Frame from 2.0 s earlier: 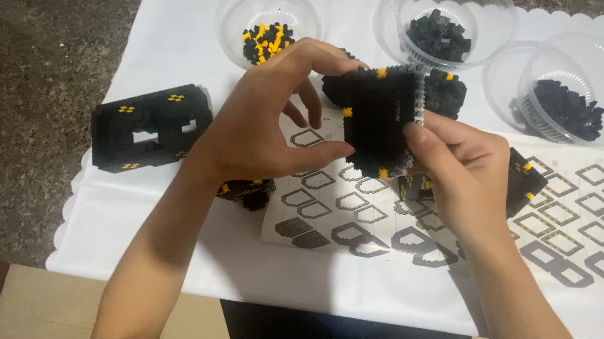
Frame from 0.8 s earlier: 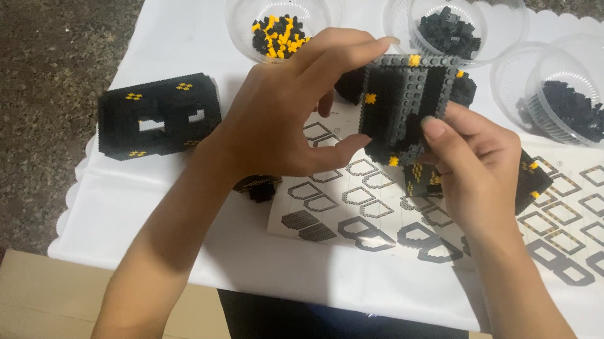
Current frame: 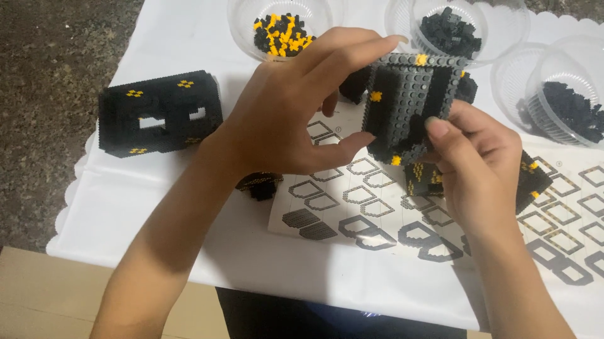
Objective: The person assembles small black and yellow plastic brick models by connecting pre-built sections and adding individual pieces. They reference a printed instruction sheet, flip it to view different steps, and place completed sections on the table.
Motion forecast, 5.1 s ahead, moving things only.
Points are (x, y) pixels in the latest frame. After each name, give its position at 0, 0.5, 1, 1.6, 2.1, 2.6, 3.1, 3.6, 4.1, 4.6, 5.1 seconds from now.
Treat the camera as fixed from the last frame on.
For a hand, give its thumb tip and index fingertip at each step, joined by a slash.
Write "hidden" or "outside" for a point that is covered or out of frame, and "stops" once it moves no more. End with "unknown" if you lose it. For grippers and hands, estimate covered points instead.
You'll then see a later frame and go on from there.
shallow black brick section with yellow studs: (412, 108) (413, 109) (409, 111) (410, 108) (413, 108) (416, 104) (416, 100) (414, 93) (407, 88) (405, 88) (477, 134)
left hand: (369, 132)/(392, 52) (367, 134)/(394, 56) (366, 134)/(390, 56) (365, 127)/(387, 48) (367, 123)/(385, 48) (369, 135)/(391, 43) (366, 130)/(390, 41) (363, 125)/(383, 39) (354, 115)/(376, 36) (367, 120)/(382, 32) (389, 172)/(411, 12)
right hand: (433, 123)/(415, 110) (434, 125)/(415, 111) (431, 125)/(415, 112) (433, 122)/(413, 116) (436, 120)/(414, 106) (438, 116)/(414, 106) (437, 113)/(412, 101) (414, 133)/(402, 91) (410, 140)/(393, 86) (421, 142)/(397, 94) (458, 170)/(433, 104)

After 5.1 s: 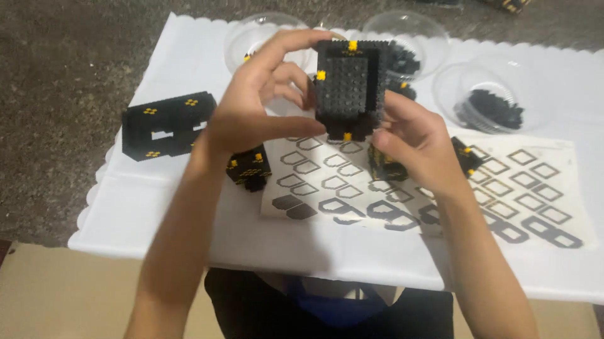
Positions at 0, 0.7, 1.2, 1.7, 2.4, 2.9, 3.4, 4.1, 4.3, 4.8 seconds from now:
shallow black brick section with yellow studs: (352, 89) (449, 116) (462, 114) (491, 93) (378, 168) (371, 178) stops
tall black and yellow brick section: (386, 162) (386, 162) (386, 162) (386, 156) (365, 116) (356, 128) (356, 134) (365, 135) (367, 137) (380, 141)
left hand: (326, 128)/(327, 39) (389, 134)/(385, 134) (401, 145)/(393, 69) (380, 187)/(398, 133) (369, 148)/(369, 70) (347, 156)/(374, 105) (350, 166)/(365, 120) (359, 171)/(368, 124) (336, 181)/(356, 138) (350, 188)/(370, 128)
right hand: (375, 131)/(359, 95) (424, 144)/(432, 70) (436, 143)/(447, 63) (472, 115)/(490, 48) (382, 154)/(377, 166) (398, 151)/(386, 135) (380, 156)/(382, 150) (374, 176)/(383, 115) (372, 173)/(378, 124) (388, 181)/(383, 130)

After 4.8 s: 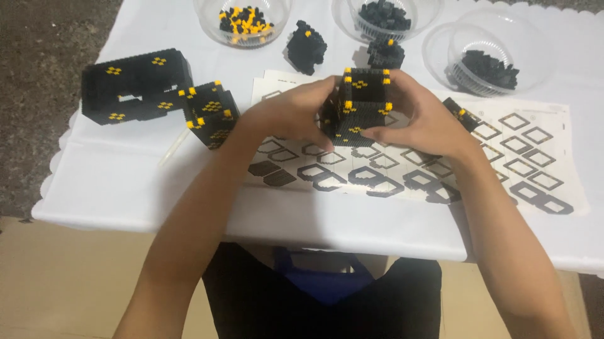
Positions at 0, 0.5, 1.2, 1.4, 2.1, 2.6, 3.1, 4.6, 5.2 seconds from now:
shallow black brick section with yellow studs: (330, 122) (330, 122) (363, 140) (367, 135) outside outside stops
shallow black brick section with yellow studs: (459, 116) (459, 116) (459, 116) (459, 116) (459, 116) (461, 129) outside outside outside
tall black and yellow brick section: (363, 105) (382, 63) (553, 129) (535, 146) (537, 142) (541, 140) (506, 151) (341, 121) (355, 136)
tall black and yellow brick section: (210, 114) (210, 114) (210, 114) (210, 114) (210, 114) (210, 114) (210, 114) (208, 114) (346, 60)
left hand: (329, 153)/(351, 88) (325, 127)/(334, 55) (383, 171)/(356, 92) (365, 166)/(379, 98) outside (420, 159)/(460, 113) outside (217, 136)/(207, 78) (354, 53)/(332, 29)
right hand: (367, 142)/(362, 85) (368, 95)/(407, 65) (516, 145)/(572, 135) (505, 158)/(554, 151) (514, 159)/(595, 135) (511, 160)/(590, 136) (480, 180)/(551, 140) (342, 138)/(341, 106) (347, 130)/(339, 105)

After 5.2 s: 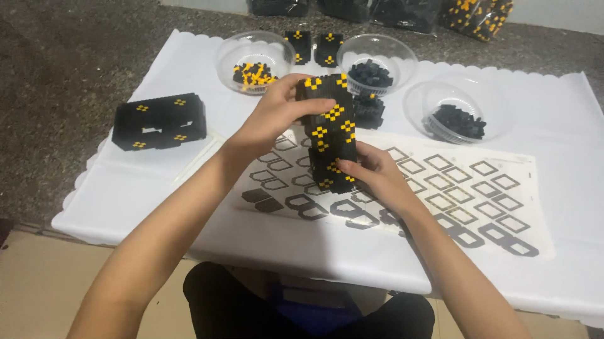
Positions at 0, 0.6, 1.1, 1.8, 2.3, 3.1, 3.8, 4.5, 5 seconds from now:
tall black and yellow brick section: (334, 168) (334, 168) (338, 157) (338, 160) (337, 159) (269, 146) (224, 87) (229, 88) (229, 88)
tall black and yellow brick section: (327, 109) (330, 111) (293, 107) (277, 152) (287, 151) (72, 117) (142, 67) (155, 69) (155, 69)
printed instruction sheet: (392, 193) (392, 193) (392, 193) (392, 193) (392, 193) (392, 193) (392, 193) (392, 193) (395, 179)
left hand: (332, 104)/(320, 84) (335, 117)/(327, 89) (299, 123)/(292, 77) (283, 167)/(284, 126) (295, 164)/(293, 123) (78, 128)/(45, 73) (137, 79)/(132, 34) (182, 172)/(176, 153) (263, 192)/(249, 159)
right hand: (327, 162)/(325, 143) (336, 165)/(331, 144) (341, 170)/(339, 140) (332, 182)/(344, 146) (334, 180)/(343, 147) (274, 168)/(281, 126) (225, 106)/(244, 74) (350, 193)/(347, 163) (479, 205)/(487, 194)

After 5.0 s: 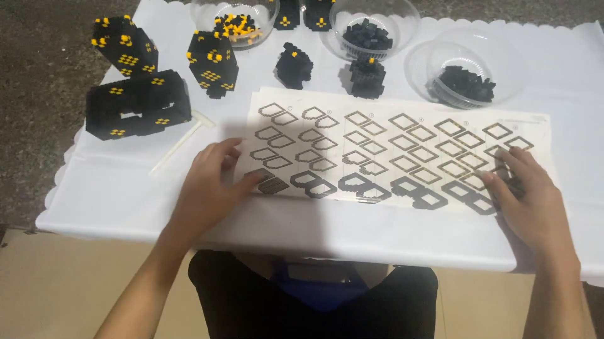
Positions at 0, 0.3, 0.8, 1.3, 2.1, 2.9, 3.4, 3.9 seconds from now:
printed instruction sheet: (396, 153) (393, 152) (372, 162) (360, 204) (355, 215) (358, 170) (392, 153) (394, 155)
left hand: (257, 177)/(237, 143) (255, 170)/(238, 142) (249, 195)/(235, 163) (215, 211)/(180, 165) (171, 214)/(165, 208) (159, 126)/(173, 111) (230, 140)/(214, 112) (242, 163)/(211, 115)
right hand: (487, 174)/(494, 161) (482, 169)/(487, 169) (501, 196)/(520, 185) (539, 235)/(572, 202) (535, 264)/(529, 251) unknown

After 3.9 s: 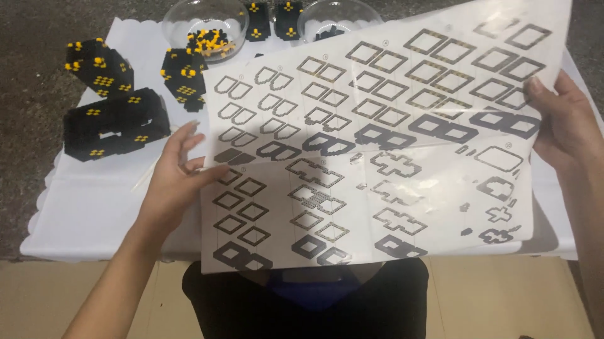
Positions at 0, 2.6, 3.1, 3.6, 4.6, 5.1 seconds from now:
printed instruction sheet: (373, 151) (333, 257) (333, 245) (329, 241) (348, 181) (346, 179)
left hand: (226, 167)/(194, 124) (151, 227)/(169, 204) (185, 215)/(174, 188) (174, 250)/(167, 231) (230, 235)/(232, 203) (265, 151)/(262, 121)
right hand: (529, 82)/(526, 66) (540, 247)/(550, 235) (476, 215)/(477, 201) (473, 205)/(478, 188) (416, 249)/(409, 190) (328, 242)/(336, 176)

